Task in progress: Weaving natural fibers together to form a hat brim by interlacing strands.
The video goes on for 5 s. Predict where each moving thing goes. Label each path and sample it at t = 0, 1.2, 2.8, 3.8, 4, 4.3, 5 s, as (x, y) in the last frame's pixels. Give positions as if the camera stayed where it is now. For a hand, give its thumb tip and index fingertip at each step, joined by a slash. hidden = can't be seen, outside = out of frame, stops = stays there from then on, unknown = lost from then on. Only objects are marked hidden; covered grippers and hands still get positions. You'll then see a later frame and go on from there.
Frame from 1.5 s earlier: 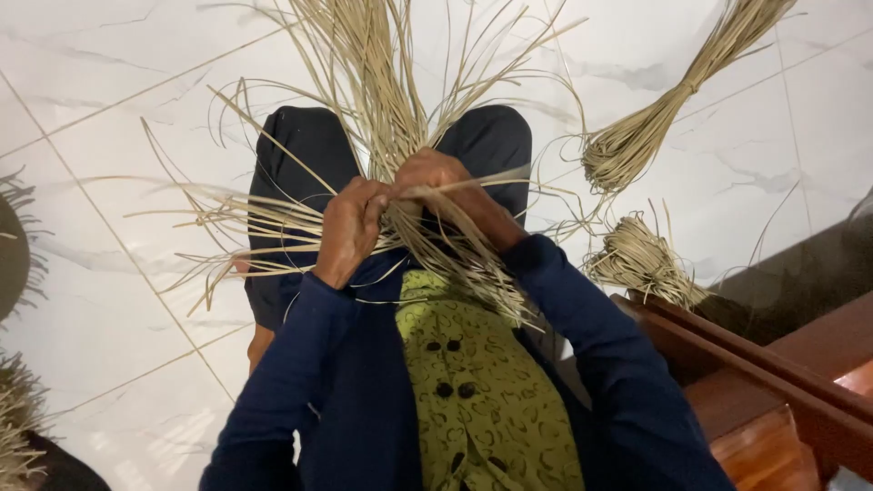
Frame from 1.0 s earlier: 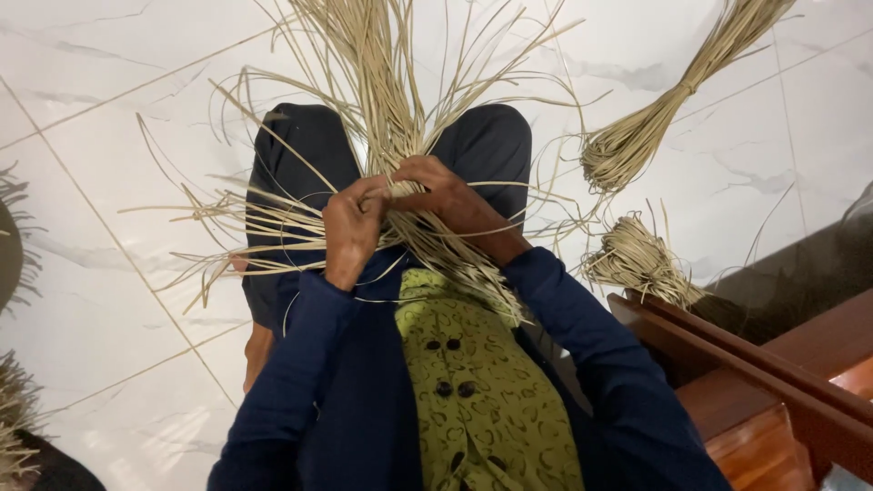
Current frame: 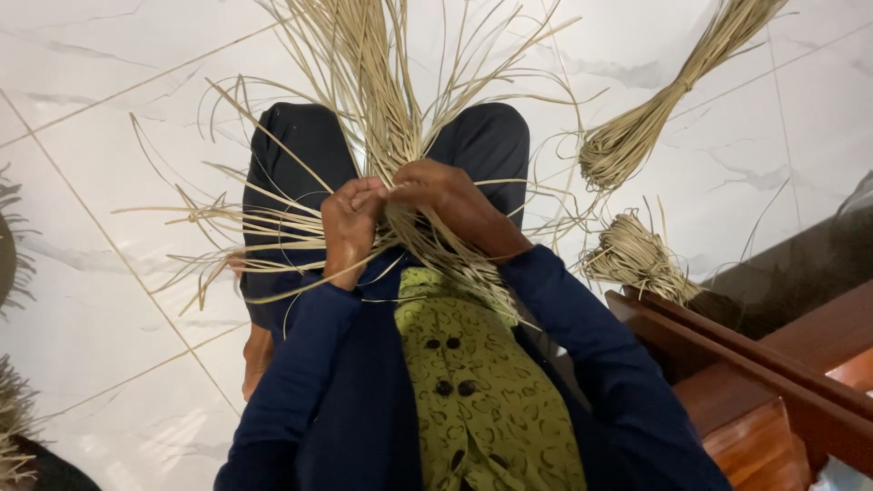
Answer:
left hand: (381, 195)/(381, 185) (383, 192)/(392, 188) (387, 200)/(397, 200) (391, 202)/(398, 197) (392, 200)/(399, 195) (387, 200)/(397, 202) (392, 204)/(394, 206)
right hand: (398, 201)/(382, 189) (389, 189)/(391, 176) (404, 163)/(390, 157) (396, 211)/(399, 206) (383, 165)/(402, 174) (397, 180)/(402, 190) (398, 181)/(392, 183)

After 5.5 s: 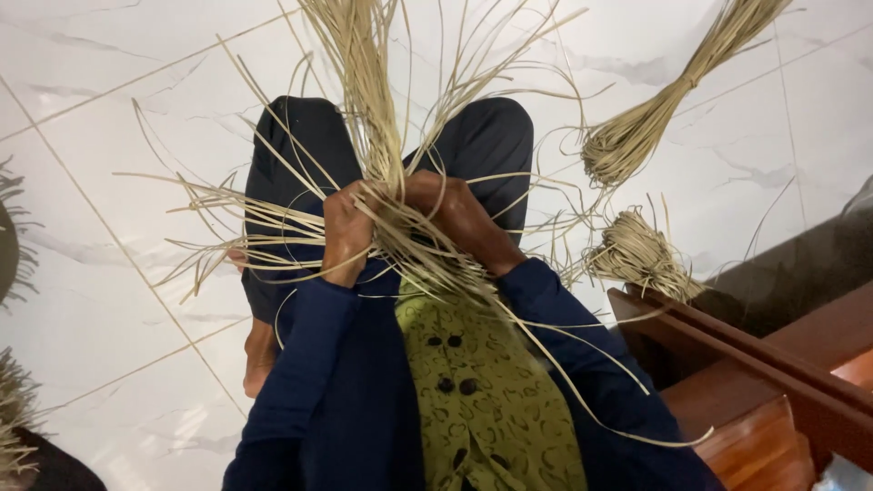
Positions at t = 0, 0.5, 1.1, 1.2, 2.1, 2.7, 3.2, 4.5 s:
partly woven straw hat piece with loose strands: (391, 202) (397, 203) (391, 202) (396, 198) (402, 202) (398, 202) (402, 201) (417, 201)
left hand: (379, 187)/(389, 200) (388, 191)/(391, 195) (376, 180)/(381, 195) (371, 175)/(380, 191) (319, 141)/(325, 156) (404, 169)/(401, 173) (407, 176)/(393, 173) (422, 170)/(404, 164)
right hand: (395, 205)/(389, 207) (395, 178)/(393, 176) (408, 236)/(394, 245) (418, 248)/(400, 254) (551, 243)/(555, 247) (430, 229)/(410, 184) (413, 168)/(408, 168) (405, 224)/(425, 207)

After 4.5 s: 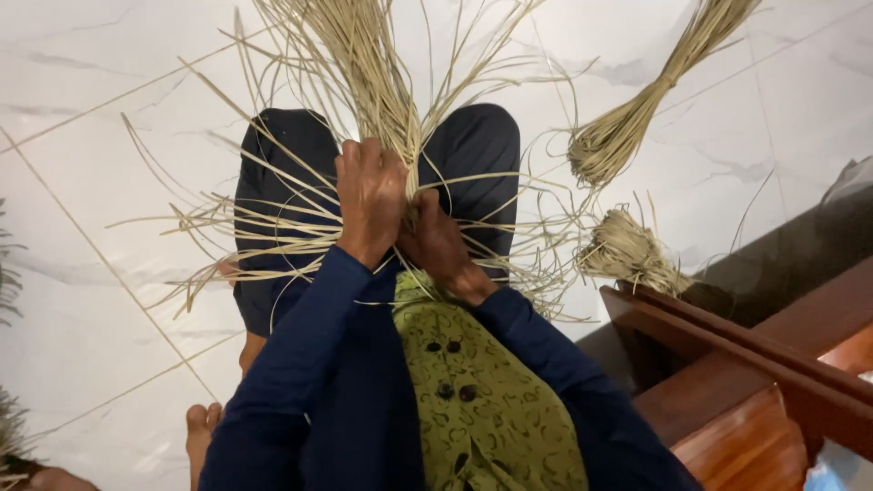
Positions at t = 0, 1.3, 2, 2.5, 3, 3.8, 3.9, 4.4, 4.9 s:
left hand: (410, 168)/(392, 162) (381, 191)/(387, 187) (387, 191)/(390, 191) (374, 184)/(381, 189) (379, 192)/(386, 178) (386, 192)/(384, 182) (388, 193)/(387, 183) (375, 192)/(379, 178) (383, 197)/(387, 185)
right hand: (395, 223)/(414, 205) (415, 206)/(418, 202) (387, 193)/(388, 185) (385, 213)/(375, 195) (393, 210)/(373, 195) (376, 184)/(384, 177) (378, 190)/(385, 183) (386, 190)/(375, 185) (381, 189)/(378, 179)

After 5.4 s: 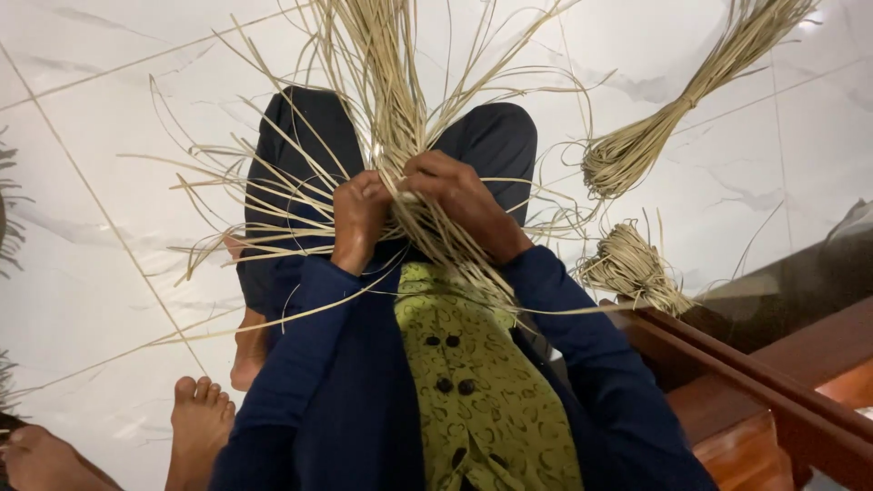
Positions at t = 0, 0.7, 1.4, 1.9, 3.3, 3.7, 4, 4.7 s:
partly woven straw hat piece with loose strands: (409, 198) (401, 198) (402, 201) (395, 209) (389, 202) stops
left hand: (393, 190)/(395, 184) (389, 186)/(388, 189) (382, 188)/(384, 194) (390, 181)/(399, 195) (382, 187)/(384, 180) (381, 188)/(379, 187) (368, 172)/(366, 188) (380, 178)/(382, 191)
right hand: (405, 194)/(390, 191) (408, 185)/(386, 189) (385, 187)/(391, 187) (409, 181)/(396, 163) (385, 176)/(379, 169) (385, 184)/(384, 182) (388, 160)/(385, 152) (396, 181)/(395, 184)

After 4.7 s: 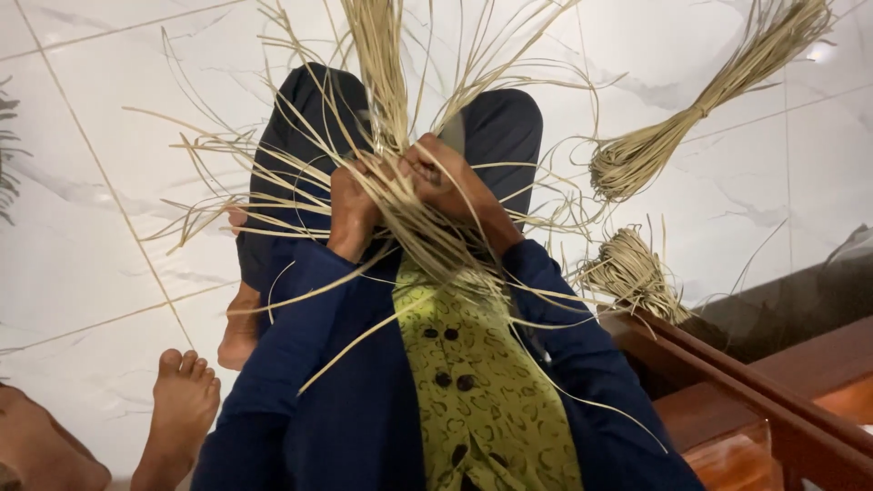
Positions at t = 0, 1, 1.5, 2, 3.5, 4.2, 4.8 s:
partly woven straw hat piece with loose strands: (398, 188) (403, 178) (418, 172) (411, 170) (418, 173) (424, 175) (418, 180)
left hand: (395, 165)/(395, 179) (251, 75)/(253, 106) (422, 124)/(414, 168) (409, 118)/(407, 145) (367, 126)/(392, 148) (406, 171)/(396, 174) (402, 174)/(405, 171)
right hand: (410, 170)/(409, 172) (567, 300)/(551, 302) (473, 164)/(472, 118) (432, 207)/(426, 160) (403, 189)/(437, 179) (416, 189)/(443, 183) (420, 190)/(441, 192)

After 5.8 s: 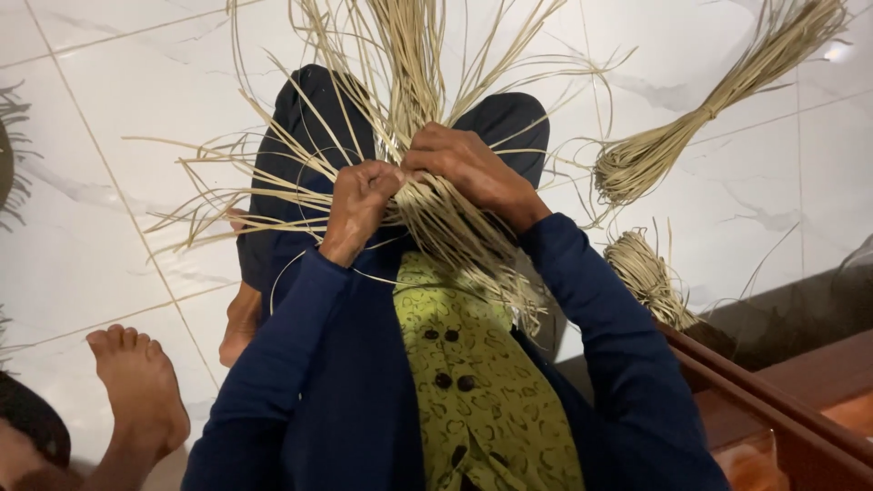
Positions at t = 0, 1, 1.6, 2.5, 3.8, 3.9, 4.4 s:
left hand: (398, 181)/(404, 181) (403, 177)/(409, 179) (402, 179)/(396, 159) (400, 177)/(397, 165) (408, 184)/(412, 176) (406, 183)/(415, 179) (402, 175)/(404, 175)
right hand: (403, 175)/(409, 177) (412, 157)/(410, 176) (415, 192)/(402, 185) (412, 185)/(404, 187) (407, 174)/(408, 164) (404, 175)/(406, 153) (412, 182)/(410, 187)

